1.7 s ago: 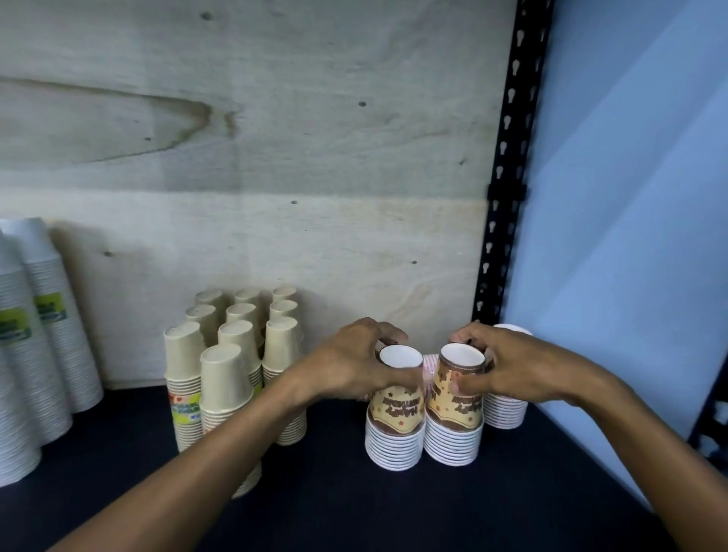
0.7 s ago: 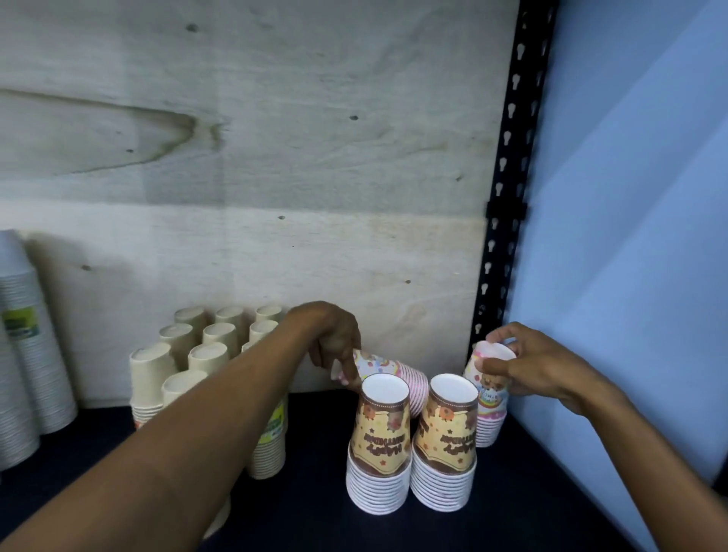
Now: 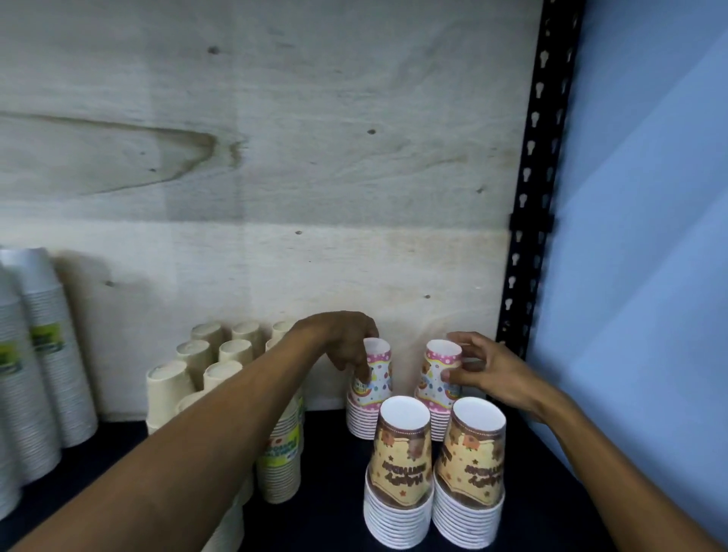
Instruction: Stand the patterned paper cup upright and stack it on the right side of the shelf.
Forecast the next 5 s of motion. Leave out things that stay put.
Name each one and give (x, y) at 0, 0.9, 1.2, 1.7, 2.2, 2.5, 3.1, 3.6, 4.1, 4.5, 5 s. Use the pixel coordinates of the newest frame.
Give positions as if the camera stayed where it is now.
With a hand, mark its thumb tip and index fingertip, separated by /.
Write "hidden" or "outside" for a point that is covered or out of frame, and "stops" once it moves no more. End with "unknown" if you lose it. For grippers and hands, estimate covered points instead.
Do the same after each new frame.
brown Happy Birthday paper cup stack: (400, 471) (400, 471) (400, 471) (400, 471) (400, 471) (400, 471) (394, 448) (381, 430) (380, 421) (387, 419) (386, 420)
brown Happy Birthday paper cup stack: (471, 471) (471, 471) (471, 471) (471, 471) (471, 471) (470, 470) (456, 453) (438, 428) (438, 422) stops
pink and white patterned paper cup stack: (439, 387) (421, 383) (421, 382) (421, 381) (421, 369) stops
left hand: (367, 382)/(369, 359) (382, 397)/(361, 381) (375, 399)/(355, 372) (361, 399)/(344, 382) (391, 335)/(351, 368) (448, 492)/(384, 405) (399, 506)/(367, 426) (393, 481)/(360, 414) (403, 482)/(357, 384) (412, 473)/(375, 386) (422, 486)/(376, 390)
right hand: (444, 381)/(444, 344) (434, 416)/(434, 396) (439, 407)/(437, 386) (451, 399)/(440, 390) (491, 358)/(481, 361) (481, 488)/(472, 418) (444, 520)/(447, 431) (430, 479)/(431, 414) (440, 478)/(425, 397) (445, 469)/(425, 406) (442, 476)/(430, 402)

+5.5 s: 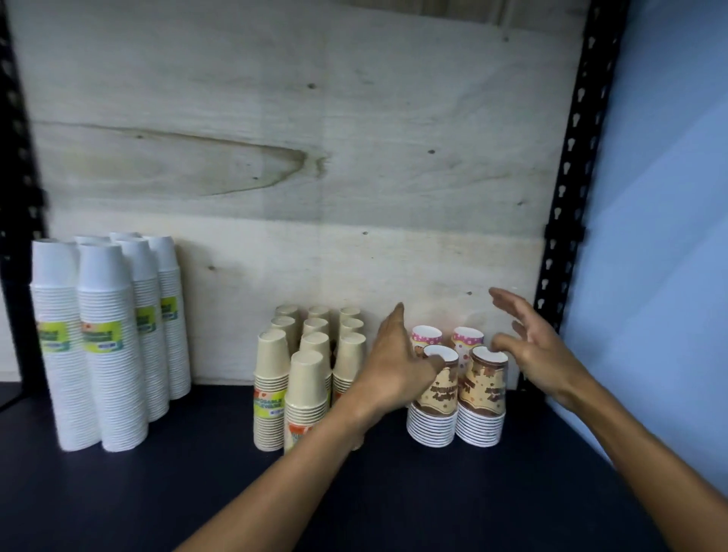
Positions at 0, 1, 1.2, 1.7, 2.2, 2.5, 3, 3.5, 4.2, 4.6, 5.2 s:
left hand: (447, 354)/(401, 296) (267, 444)/(274, 363) (274, 440)/(279, 363) (276, 440)/(279, 363) (256, 433)/(254, 360) (238, 391)/(250, 349) (105, 366)/(124, 340) (40, 422)/(54, 349) (64, 445)/(117, 378) (73, 445)/(121, 373) (79, 445)/(121, 373)
right hand: (479, 340)/(483, 288) (345, 437)/(352, 366) (346, 435)/(351, 368) (347, 435)/(349, 372) (353, 428)/(360, 360) (361, 356)/(370, 321) (210, 311)/(219, 276) (97, 402)/(166, 336) (98, 436)/(179, 349) (107, 436)/(177, 353) (113, 437)/(175, 353)

